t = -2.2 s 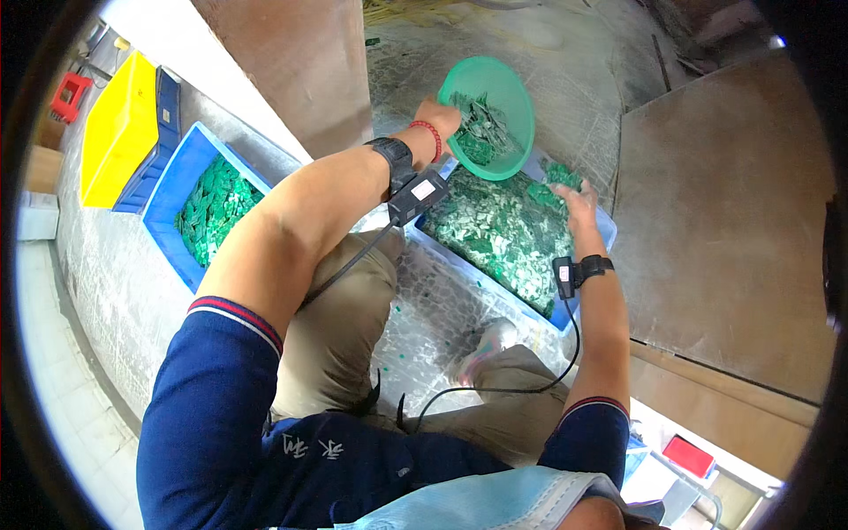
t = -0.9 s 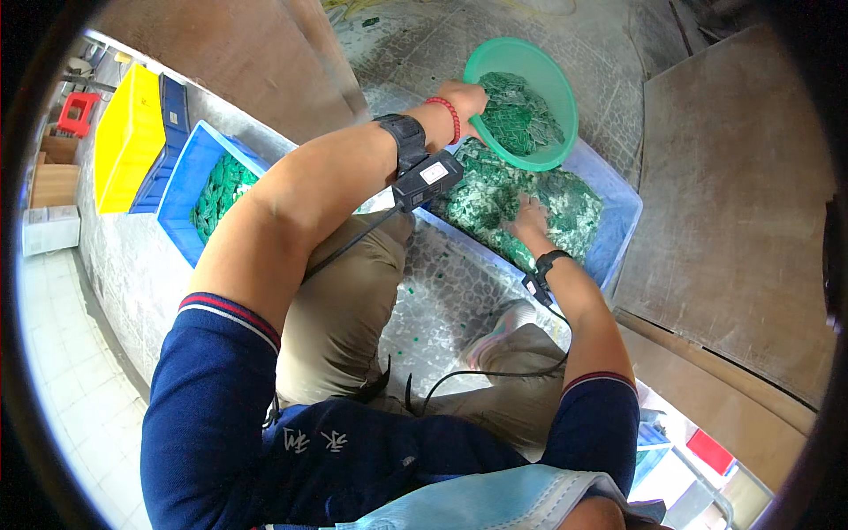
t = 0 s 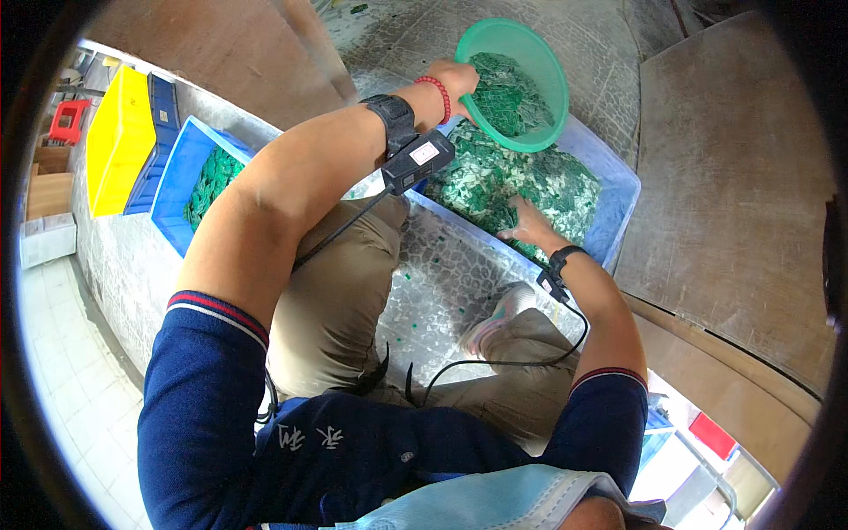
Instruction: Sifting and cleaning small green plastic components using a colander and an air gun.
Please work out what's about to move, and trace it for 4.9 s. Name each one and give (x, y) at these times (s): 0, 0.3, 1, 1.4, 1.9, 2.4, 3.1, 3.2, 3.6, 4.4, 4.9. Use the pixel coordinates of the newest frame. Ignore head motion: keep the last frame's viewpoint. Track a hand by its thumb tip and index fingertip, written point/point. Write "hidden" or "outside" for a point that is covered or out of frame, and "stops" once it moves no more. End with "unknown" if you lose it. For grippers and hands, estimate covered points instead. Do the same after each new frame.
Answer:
green plastic colander: (511, 85) (512, 86) (513, 87) (514, 92) (482, 76) (580, 94) (535, 60) (574, 87) (585, 85) (617, 94) (629, 87)
handful of green plastic components: (504, 216) (497, 216) (491, 222) (520, 219) (586, 153) hidden hidden hidden hidden hidden hidden
left hand: (469, 93)/(471, 85) (470, 92)/(471, 84) (466, 92)/(469, 85) (467, 93)/(468, 85) (473, 105)/(463, 96) (536, 106)/(529, 94) (528, 88)/(523, 87) (535, 87)/(529, 90) (530, 129)/(516, 111) (550, 110)/(551, 93) (553, 96)/(557, 80)
right hand: (505, 238)/(514, 206) (496, 236)/(501, 203) (496, 233)/(495, 211) (513, 227)/(509, 213) (597, 156)/(596, 140) (684, 102)/(688, 90) (758, 271)/(749, 260) (762, 272)/(753, 262) (777, 285)/(770, 275) stops

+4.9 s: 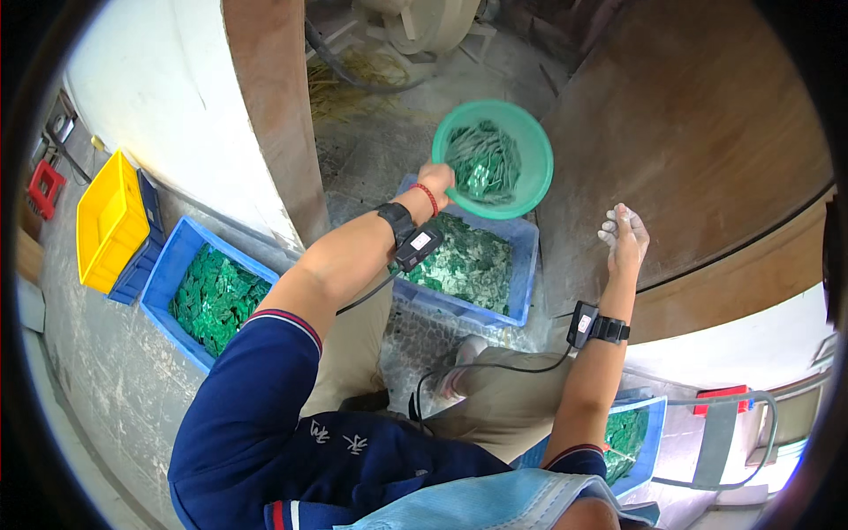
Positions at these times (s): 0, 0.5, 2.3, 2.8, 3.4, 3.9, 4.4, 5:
green plastic colander: (493, 159) (485, 146) (482, 157) (430, 116) (464, 185) (453, 162) (426, 140) (383, 112)
orange air gun: (608, 448) (608, 448) (608, 448) (608, 448) (596, 447) (613, 443) (671, 375) (442, 226)
left hand: (451, 180)/(452, 171) (443, 177)/(442, 170) (446, 173)/(450, 169) (393, 152)/(382, 143) (443, 226)/(429, 203) (452, 209)/(434, 189) (439, 186)/(416, 178) (386, 145)/(379, 143)
right hand: (622, 209)/(619, 211) (618, 206)/(614, 208) (670, 226)/(665, 222) (713, 429)/(708, 424) (583, 434)/(575, 438) (612, 421)/(611, 421) (671, 343)/(664, 345) (451, 244)/(463, 230)

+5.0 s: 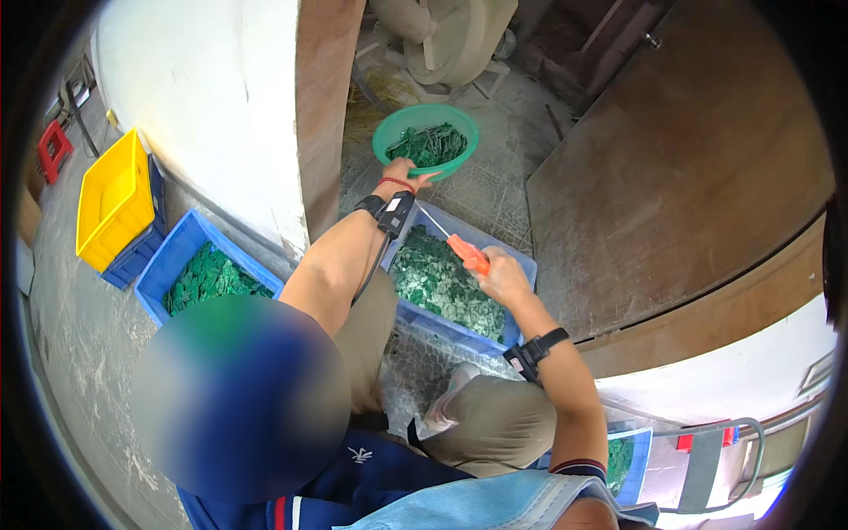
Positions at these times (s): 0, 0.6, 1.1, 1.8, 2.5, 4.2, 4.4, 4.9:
green plastic colander: (425, 143) (465, 153) (479, 172) (481, 174) (479, 172) (483, 163) (465, 174) (471, 171)
orange air gun: (468, 254) (537, 242) (509, 234) (535, 241) (557, 244) (567, 240) (558, 240) (543, 248)
left hand: (423, 174)/(416, 171) (445, 177)/(441, 169) (453, 191)/(450, 175) (457, 194)/(457, 181) (462, 185)/(451, 184) (453, 184)/(450, 185) (431, 200)/(435, 194) (447, 212)/(441, 196)
right hand: (475, 271)/(487, 260) (530, 254)/(539, 265) (502, 248)/(512, 258) (528, 257)/(534, 263) (548, 255)/(551, 278) (554, 251)/(553, 271) (549, 247)/(548, 270) (538, 262)/(546, 273)

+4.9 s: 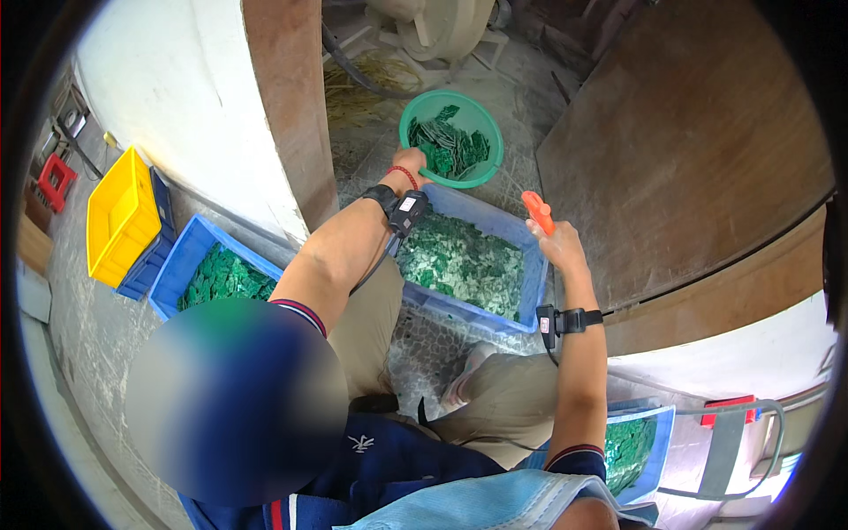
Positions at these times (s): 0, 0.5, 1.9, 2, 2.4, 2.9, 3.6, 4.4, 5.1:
green plastic colander: (450, 139) (459, 146) (468, 150) (468, 147) (455, 142) stops
orange air gun: (538, 212) (519, 212) (526, 213) (532, 212) (529, 208) (552, 203) (522, 214) (555, 202) (531, 212)
left hand: (432, 186)/(423, 170) (438, 187)/(426, 178) (436, 165)/(431, 163) (436, 164)/(431, 161) (426, 163)/(424, 159) (426, 182)/(422, 180) (423, 176)/(423, 168) (432, 188)/(424, 172) (434, 185)/(425, 168)
right hand: (534, 228)/(545, 239) (515, 231)/(527, 235) (522, 229)/(535, 237) (527, 229)/(541, 238) (525, 227)/(537, 233) (542, 220)/(547, 233) (519, 232)/(532, 237) (543, 217)/(550, 225) (526, 230)/(536, 233)

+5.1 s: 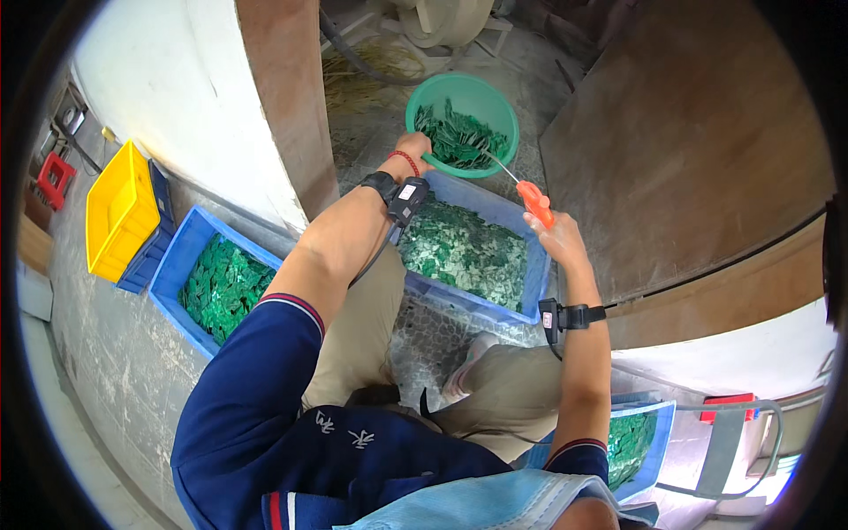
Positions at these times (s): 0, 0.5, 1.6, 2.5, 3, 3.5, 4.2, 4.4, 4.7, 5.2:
green plastic colander: (462, 126) (463, 128) (448, 122) (471, 115) (472, 109) (453, 121) (473, 124) (464, 130) (476, 104) (430, 122)
orange air gun: (535, 203) (536, 196) (536, 201) (561, 189) (565, 188) (542, 195) (552, 192) (561, 190) (568, 190) (531, 194)
left hand: (436, 173)/(426, 156) (433, 151)/(432, 146) (425, 165)/(414, 158) (436, 142)/(434, 139) (437, 134)/(435, 136) (434, 153)/(425, 150) (444, 142)/(439, 139) (434, 166)/(426, 157) (444, 143)/(437, 135) (432, 168)/(421, 156)
right hand: (530, 221)/(540, 224) (533, 214)/(547, 220) (533, 220)/(544, 223) (549, 206)/(555, 216) (551, 203)/(556, 216) (539, 218)/(546, 223) (542, 208)/(551, 214) (549, 204)/(556, 212) (554, 206)/(559, 220) (538, 221)/(547, 228)

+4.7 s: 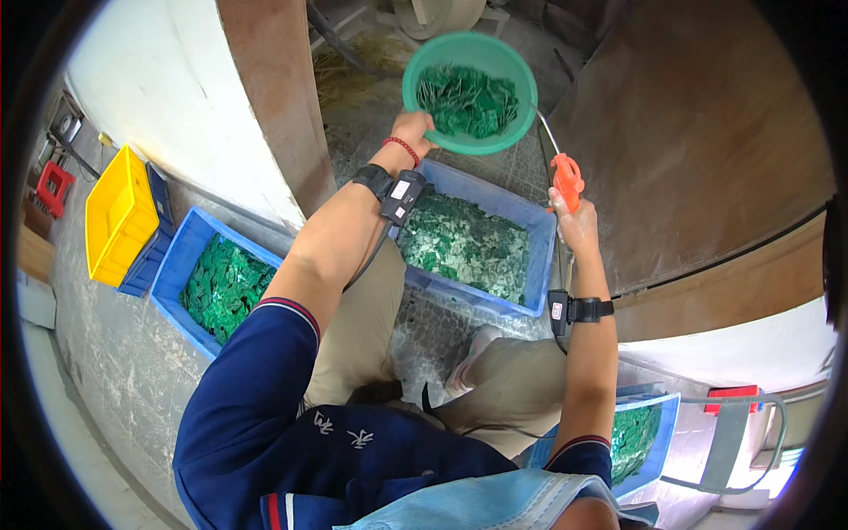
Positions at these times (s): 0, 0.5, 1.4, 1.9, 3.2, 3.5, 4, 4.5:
green plastic colander: (470, 94) (425, 114) (459, 126) (438, 114) (338, 192) (216, 279) (159, 272) (155, 301)
orange air gun: (567, 180) (529, 184) (560, 178) (542, 180) (627, 214) (602, 195) (585, 198) (646, 196)
left hand: (438, 136)/(432, 128) (428, 161)/(416, 150) (429, 160)/(423, 152) (424, 143)/(422, 142) (285, 231)/(298, 205) (197, 322)/(190, 287) (167, 312)/(147, 287) (159, 341)/(146, 328)
right hand: (553, 196)/(559, 211) (537, 212)/(547, 219) (549, 196)/(554, 206) (541, 204)/(547, 209) (612, 219)/(603, 220) (590, 203)/(583, 204) (571, 208)/(571, 209) (623, 198)/(615, 196)

